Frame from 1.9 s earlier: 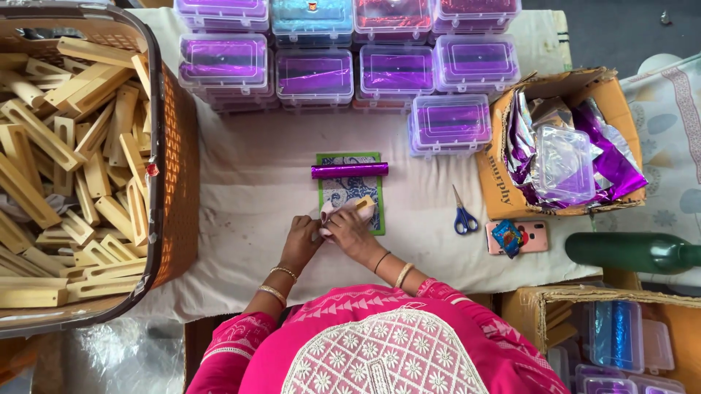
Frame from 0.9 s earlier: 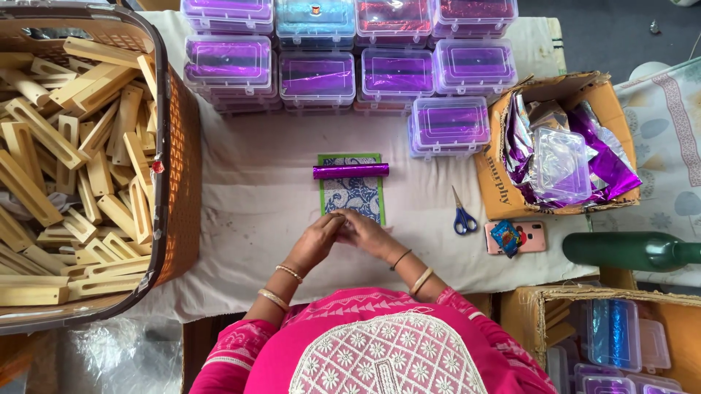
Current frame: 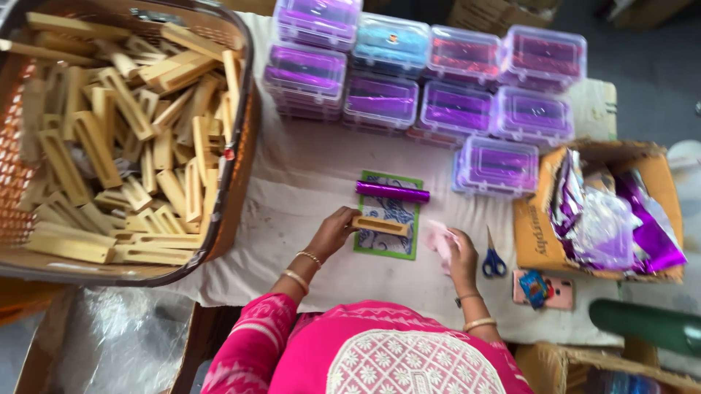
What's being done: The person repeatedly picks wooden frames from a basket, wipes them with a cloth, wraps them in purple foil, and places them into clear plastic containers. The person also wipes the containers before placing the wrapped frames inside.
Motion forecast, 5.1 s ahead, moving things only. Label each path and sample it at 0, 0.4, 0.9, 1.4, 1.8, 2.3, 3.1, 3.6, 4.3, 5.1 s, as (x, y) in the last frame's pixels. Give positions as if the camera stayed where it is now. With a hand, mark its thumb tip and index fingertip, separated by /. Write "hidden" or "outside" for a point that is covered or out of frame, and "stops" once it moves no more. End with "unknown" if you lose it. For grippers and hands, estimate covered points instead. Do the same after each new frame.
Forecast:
slotted wooden frame: (380, 225) (380, 224) (380, 224) (380, 224) (380, 224) (380, 224) (380, 224) (380, 224) (380, 224) (385, 241)
slotted wooden frame: (127, 103) (127, 103) (127, 103) (169, 124) (346, 231) (384, 241) (376, 246) (380, 265) (378, 241) (384, 245)
pale pink cloth: (440, 243) (442, 240) (443, 242) (445, 244) (443, 242) (423, 252) (400, 248) (426, 263) (473, 269) (473, 269)
left hand: (359, 228)/(360, 214) (336, 215)/(339, 208) (192, 140)/(175, 133) (164, 113)/(176, 120) (343, 243)/(353, 219) (357, 255)/(363, 233) (352, 252)/(356, 237) (361, 264)/(366, 251) (358, 223)/(357, 209) (354, 245)/(359, 232)
right hand: (450, 238)/(449, 229) (440, 250)/(445, 239) (442, 254)/(447, 243) (444, 254)/(449, 244) (446, 253)/(450, 244) (428, 260)/(433, 250) (394, 265)/(397, 250) (394, 276)/(393, 258) (414, 240)/(421, 224) (398, 255)/(408, 243)

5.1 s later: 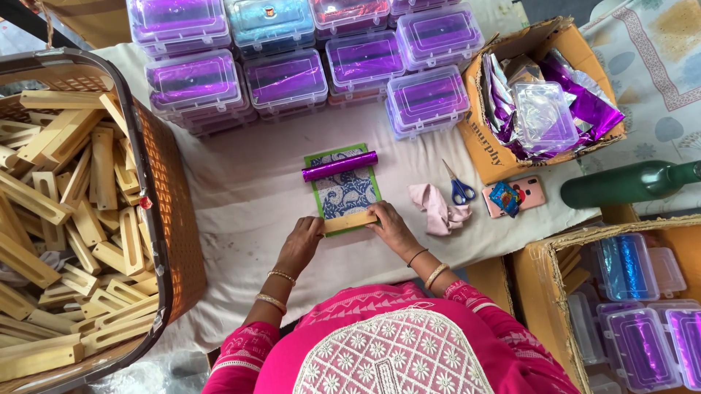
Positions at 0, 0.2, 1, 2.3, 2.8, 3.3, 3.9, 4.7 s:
slotted wooden frame: (349, 220) (349, 213) (363, 203) (339, 206) stops
slotted wooden frame: (350, 224) (350, 217) (365, 208) (339, 208) stops
pale pink cloth: (439, 210) (439, 210) (370, 214) (458, 187) stops
purple and silver foil sheet: hidden hidden hidden hidden hidden hidden (477, 147) (509, 142)
empty clear plastic container: (543, 117) (543, 117) (543, 117) (543, 117) (543, 117) (543, 117) (547, 113) (575, 108)
left hand: (322, 237)/(321, 223) (326, 230)/(322, 215) (341, 227)/(330, 219) (327, 228)/(313, 204) (332, 259)/(331, 246) (460, 190)/(469, 186) (478, 138)/(479, 134) (480, 110)/(490, 103)
right hand: (367, 227)/(371, 212) (372, 218)/(374, 199) (349, 226)/(338, 212) (424, 244)/(427, 228) (422, 249)/(427, 228) (559, 202)/(563, 195) (518, 138)/(555, 114) (569, 144)/(589, 124)

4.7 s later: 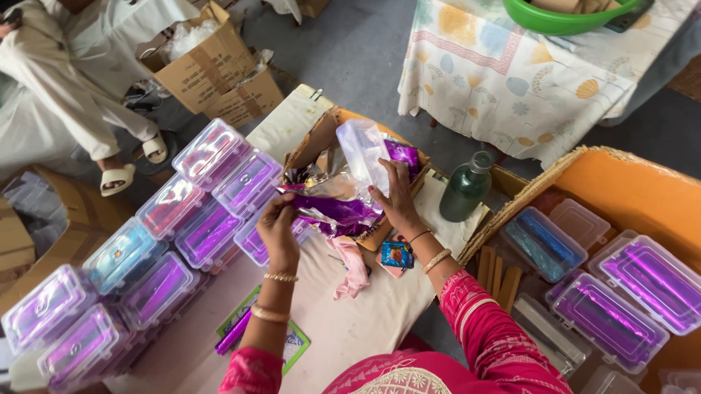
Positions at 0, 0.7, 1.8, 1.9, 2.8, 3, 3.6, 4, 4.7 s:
slotted wooden frame: (257, 332) (257, 332) (257, 332) (257, 332) hidden hidden (280, 320) (260, 339) (263, 340)
slotted wooden frame: (262, 330) (262, 330) (262, 330) (262, 330) hidden hidden (280, 325) (262, 342) (265, 343)
purple and silver foil sheet: (332, 210) (305, 325) (302, 354) (306, 349) (260, 371) (260, 366) (263, 344) (262, 350) (263, 355)
empty clear plastic container: (365, 153) (365, 173) stops
left hand: (290, 204)/(290, 196) (275, 332)/(270, 316) outside/(234, 385) outside/(233, 378) outside/(256, 391) outside/(243, 391) (260, 362)/(247, 367) (261, 378)/(246, 380) (252, 386)/(239, 377)
right hand: (369, 188)/(381, 159) (327, 311)/(325, 289) (298, 337)/(292, 328) (301, 331)/(294, 319) (268, 333)/(251, 320) (292, 319)/(272, 315) (293, 329)/(290, 311) (278, 341)/(265, 322) (300, 347)/(295, 331)

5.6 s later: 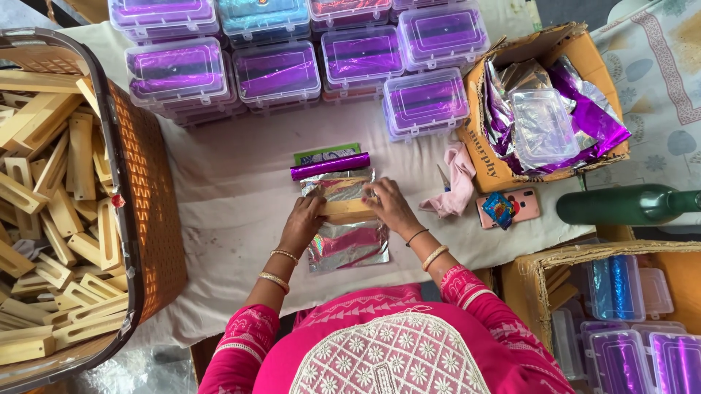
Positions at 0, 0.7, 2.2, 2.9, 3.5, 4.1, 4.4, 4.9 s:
left hand: (325, 219)/(325, 201) (332, 221)/(323, 198) (304, 215)/(311, 196) (338, 214)/(333, 192) (330, 214)/(336, 191) (323, 205)/(327, 187) (314, 208)/(328, 192) (329, 215)/(329, 192)
right hand: (363, 204)/(367, 187) (366, 188)/(370, 178) (371, 215)/(367, 213) (371, 213)/(368, 212) (362, 207)/(364, 195) (360, 199)/(353, 183) (358, 205)/(351, 190) (357, 208)/(352, 191)

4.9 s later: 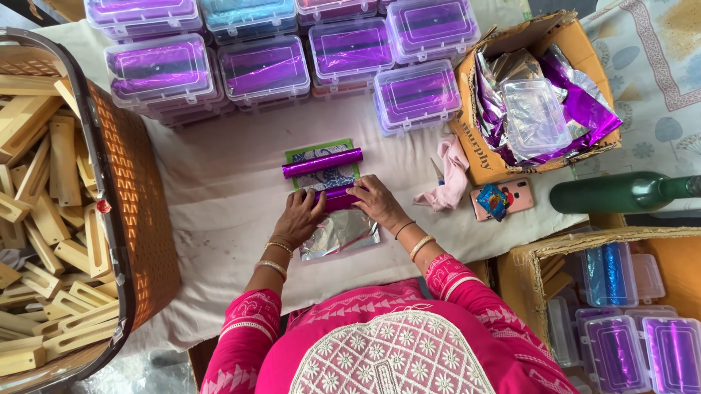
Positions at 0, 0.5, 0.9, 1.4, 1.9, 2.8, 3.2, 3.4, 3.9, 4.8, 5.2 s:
purple and silver foil sheet: (338, 217) (339, 216) (341, 216) (342, 216) (338, 216) (329, 210) (329, 201) (329, 199) (330, 194) (332, 202) (335, 201)
left hand: (326, 215)/(324, 192) (319, 219)/(328, 197) (324, 218)/(328, 199) (324, 217)/(329, 195) (324, 217)/(329, 195) (307, 223)/(311, 209) (304, 199)/(300, 196) (303, 196)/(298, 191) (318, 210)/(324, 198) (329, 215)/(331, 192) (321, 217)/(314, 196)
right hand: (353, 207)/(348, 191) (354, 207)/(352, 192) (355, 207)/(355, 191) (391, 210)/(377, 200) (362, 231)/(355, 221) (357, 193)/(354, 189) (350, 192)/(353, 185) (350, 190)/(353, 178) (348, 189)/(351, 173) (346, 205)/(342, 188) (353, 210)/(346, 189)

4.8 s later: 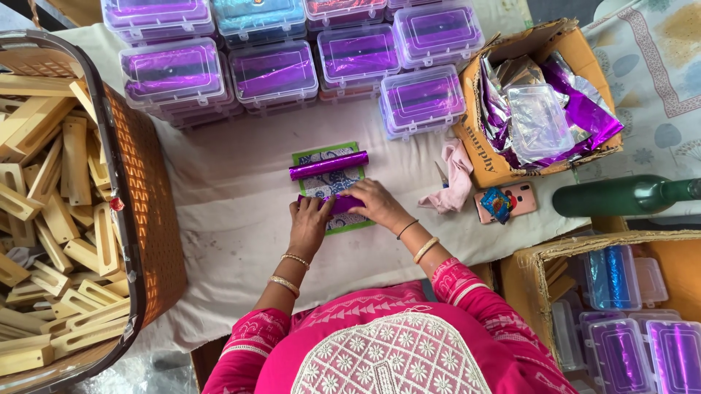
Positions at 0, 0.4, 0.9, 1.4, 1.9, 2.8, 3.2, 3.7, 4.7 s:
purple and silver foil sheet: (335, 205) (338, 204) (339, 191) (339, 180) stops
left hand: (332, 217)/(334, 195) (324, 220)/(318, 199) (322, 203)/(304, 188) (322, 188)/(296, 181) (326, 191)/(315, 192) outside (451, 255)/(459, 246) unknown
right hand: (349, 208)/(345, 191) (356, 212)/(349, 192) (357, 195)/(368, 175) (356, 177)/(375, 162) (395, 206)/(405, 196) (585, 289)/(584, 288) (573, 309)/(581, 306) (537, 259)/(571, 248) (551, 255)/(583, 244)

